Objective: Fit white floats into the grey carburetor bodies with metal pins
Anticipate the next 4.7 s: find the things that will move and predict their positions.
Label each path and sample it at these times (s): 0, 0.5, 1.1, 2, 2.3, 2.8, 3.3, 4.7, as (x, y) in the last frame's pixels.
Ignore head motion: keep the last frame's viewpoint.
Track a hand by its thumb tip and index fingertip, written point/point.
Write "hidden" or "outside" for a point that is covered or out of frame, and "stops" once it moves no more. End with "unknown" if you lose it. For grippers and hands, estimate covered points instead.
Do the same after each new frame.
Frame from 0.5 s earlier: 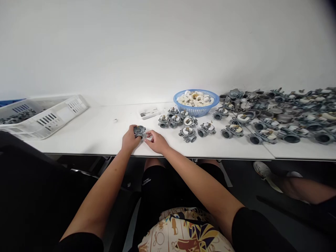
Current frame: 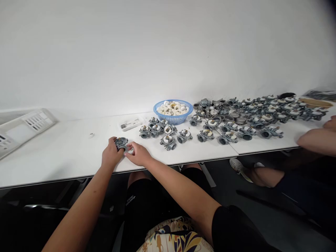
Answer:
white plastic float: hidden hidden hidden hidden hidden (152, 105) (128, 148) (128, 145)
left hand: (121, 147)/(116, 138) (123, 150)/(119, 141) (126, 147)/(121, 140) (121, 153)/(116, 141) (121, 152)/(119, 143) (120, 147)/(114, 140) (123, 154)/(134, 149) (128, 138)/(127, 148)
right hand: (124, 154)/(126, 147) (123, 154)/(129, 149) (129, 145)/(133, 143) (163, 113)/(163, 111) (162, 113)/(163, 112) (154, 107)/(153, 107) (134, 147)/(133, 149) (129, 148)/(126, 141)

